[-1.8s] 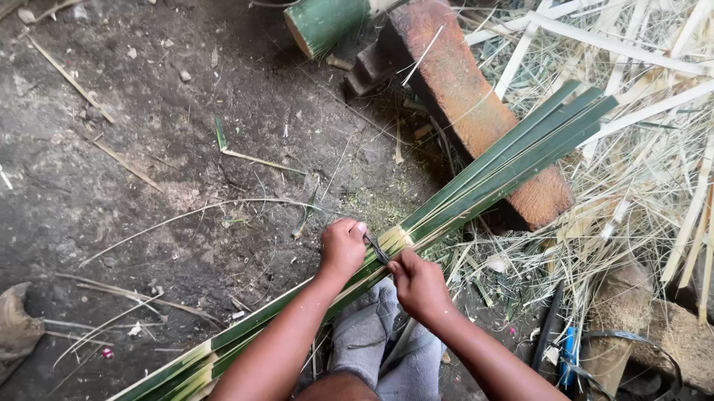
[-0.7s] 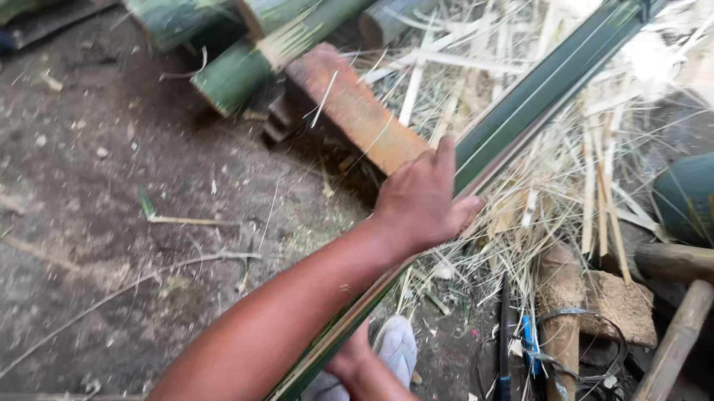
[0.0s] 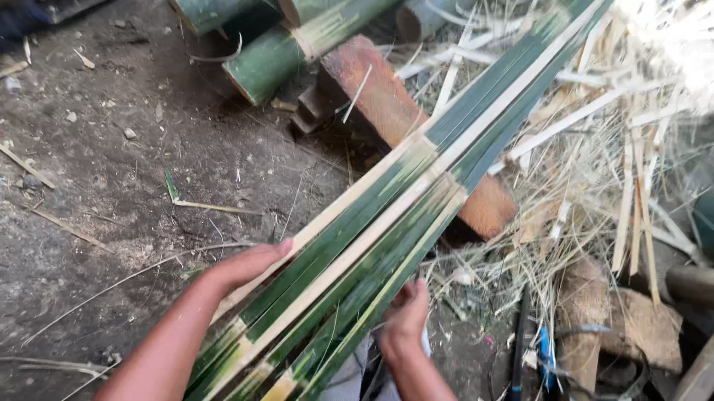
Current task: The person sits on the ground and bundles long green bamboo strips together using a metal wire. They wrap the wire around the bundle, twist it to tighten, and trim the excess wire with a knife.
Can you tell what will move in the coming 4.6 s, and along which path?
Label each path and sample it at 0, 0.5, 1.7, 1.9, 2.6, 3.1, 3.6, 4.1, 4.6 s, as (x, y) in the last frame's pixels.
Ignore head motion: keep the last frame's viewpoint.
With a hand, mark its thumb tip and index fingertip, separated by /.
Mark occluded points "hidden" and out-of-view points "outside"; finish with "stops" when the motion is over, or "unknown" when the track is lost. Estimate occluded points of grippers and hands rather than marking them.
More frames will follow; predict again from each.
bundle of long green bamboo strips: (390, 212) (354, 281) (484, 199) (438, 196) (403, 221) (443, 203) (435, 225) stops
dark grey tie strap: (582, 330) (582, 330) (582, 330) (582, 330) (582, 330) (582, 330) (595, 317) (474, 270) (361, 236)
left hand: (289, 246)/(294, 260) (378, 313)/(335, 267) (496, 205)/(459, 141) (380, 226)/(331, 179) (382, 265)/(374, 232) (432, 239)/(436, 202) (465, 329)/(473, 306) (467, 215)/(478, 227) (310, 159)/(308, 165)
right hand: (423, 276)/(399, 270) (396, 243)/(364, 246) (485, 230)/(424, 205) (389, 265)/(350, 257) (417, 235)/(384, 219) (540, 311)/(541, 314) (598, 326)/(600, 322) (497, 289)/(477, 263) (388, 301)/(388, 292)

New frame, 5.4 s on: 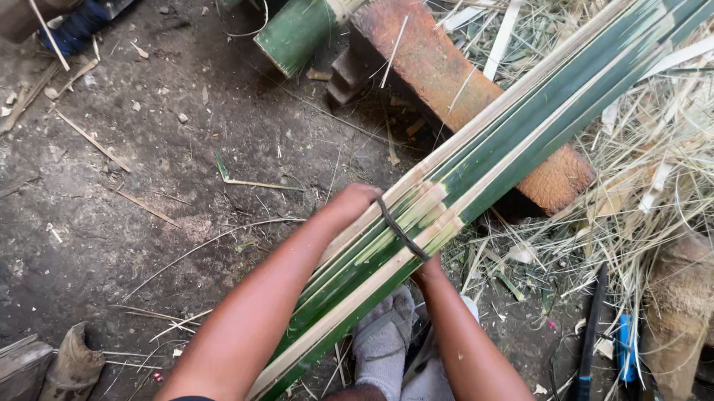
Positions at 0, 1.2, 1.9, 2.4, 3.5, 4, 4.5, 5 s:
bundle of long green bamboo strips: (441, 195) (422, 206) (429, 189) (462, 189) (462, 184) (449, 199) (442, 191) (458, 186)
dark grey tie strap: (398, 232) (402, 223) (398, 227) hidden (465, 296) (363, 194) (421, 231) (451, 199)
left hand: (381, 196)/(386, 204) (373, 174)/(381, 185) (394, 194)/(371, 164) (382, 207)/(385, 222) (410, 247)/(419, 249) (413, 271)/(382, 216) (413, 266)/(398, 205) (411, 266)/(406, 213)
right hand: (425, 225)/(409, 220) (474, 267)/(472, 255) (569, 237)/(558, 236) (473, 227)/(437, 228) (448, 241)/(457, 245) (383, 201)/(382, 197) (369, 186)/(378, 198) (473, 256)/(492, 246)

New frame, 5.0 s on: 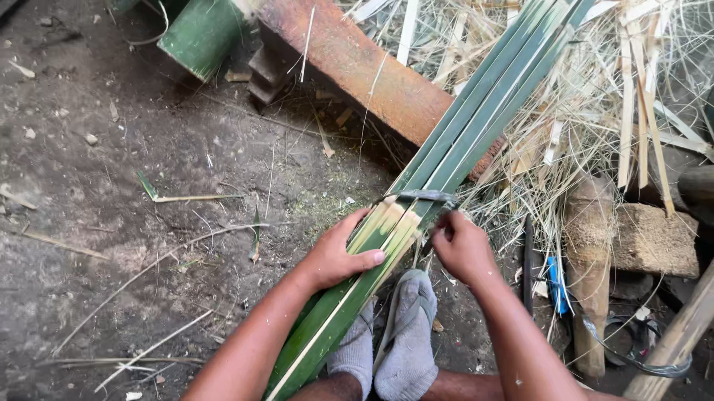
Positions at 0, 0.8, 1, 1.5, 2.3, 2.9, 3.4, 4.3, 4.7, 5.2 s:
bundle of long green bamboo strips: (430, 184) (426, 190) (427, 189) (430, 189) (424, 188) (434, 176) (429, 186) (325, 150) (346, 192) (368, 189)
dark grey tie strap: (424, 196) (391, 237) (395, 230) (396, 233) (380, 239) (385, 240) (377, 248) (276, 182) (315, 219) (340, 220)
left hand: (382, 259)/(366, 208) (377, 259)/(373, 240) (379, 263)/(382, 248) (380, 260)/(377, 224) (334, 210)/(318, 194) (355, 189)/(365, 196) (370, 210)/(376, 195) (250, 252)/(222, 230) (288, 265)/(255, 229) (303, 276)/(296, 247)
right hand: (432, 237)/(445, 224) (425, 247)/(427, 240) (410, 231)/(402, 219) (391, 242)/(375, 239) (438, 264)/(426, 238) (413, 254)/(408, 271) (397, 232)/(383, 215) (305, 209)/(305, 217) (328, 223)/(323, 229) (357, 229)/(361, 243)

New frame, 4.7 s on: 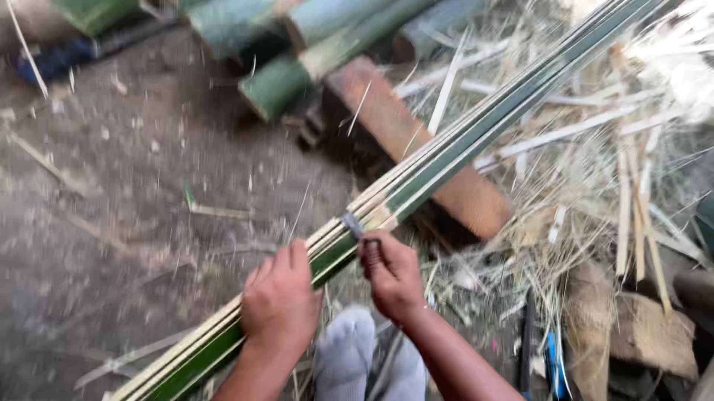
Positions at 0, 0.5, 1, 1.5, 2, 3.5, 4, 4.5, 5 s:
bundle of long green bamboo strips: (385, 206) (403, 210) (382, 194) (387, 175) (413, 196) (486, 183) (488, 181) (486, 189) (478, 195)
dark grey tie strap: (354, 226) (372, 236) (370, 199) (360, 191) (373, 213) (405, 250) (400, 259) (402, 264) (396, 261)
left hand: (319, 267)/(299, 226) (331, 280)/(331, 250) (346, 258)/(334, 221) (318, 225)/(316, 197) (356, 281)/(332, 246) (407, 243)/(405, 243) (404, 230)/(403, 234) (407, 271)/(415, 256) (388, 240)/(389, 241)
right hand: (366, 230)/(358, 238) (387, 246)/(388, 262) (383, 210)/(378, 224) (371, 206)/(367, 221) (388, 221)/(384, 234) (413, 255)/(416, 251) (406, 273)/(403, 247) (415, 263)/(406, 266) (403, 272)/(402, 282)

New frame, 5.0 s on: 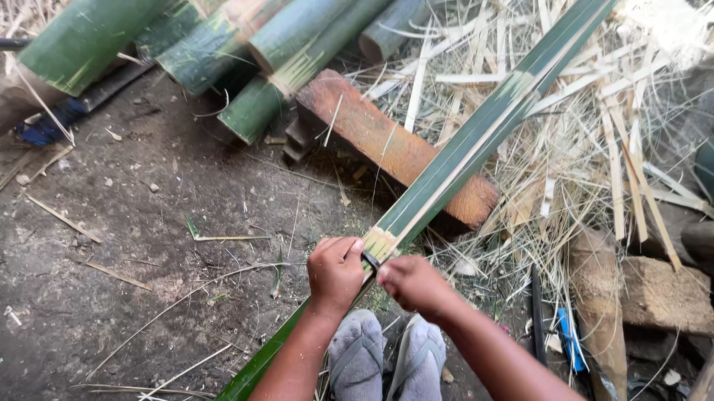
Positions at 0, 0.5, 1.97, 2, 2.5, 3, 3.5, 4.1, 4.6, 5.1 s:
bundle of long green bamboo strips: (441, 184) (441, 180) (490, 144) (486, 148) (494, 123) (473, 153) (452, 166) (445, 174) (439, 178) (439, 181)
dark grey tie strap: (371, 261) (374, 248) (365, 277) (364, 277) (355, 274) (363, 273) (370, 260) (373, 263) (375, 261) (381, 264)
left hand: (358, 243)/(359, 243) (359, 229)/(359, 228) (360, 270)/(354, 262) (359, 270)/(354, 261) (348, 268)/(347, 257) (358, 266)/(358, 261) (368, 261)/(367, 259) (369, 260)/(368, 257) (371, 258)/(372, 255) (376, 265)/(373, 268)
right hand: (383, 271)/(384, 280) (387, 258)/(390, 258) (375, 280)/(371, 289) (373, 282)/(369, 291) (363, 275)/(361, 283) (370, 285)/(372, 280) (375, 265)/(371, 257) (376, 263)/(375, 256) (381, 259)/(378, 265) (383, 254)/(382, 261)

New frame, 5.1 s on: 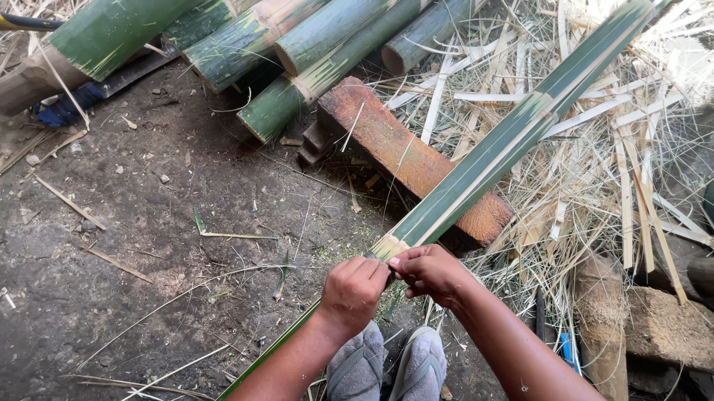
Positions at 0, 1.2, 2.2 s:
dark grey tie strap: (390, 271) (372, 262) (365, 294)
left hand: (387, 271)/(383, 274) (378, 290)/(373, 287) (417, 247)/(393, 229)
right hand: (392, 261)/(390, 268) (376, 261)/(386, 277) (530, 132)/(542, 139)

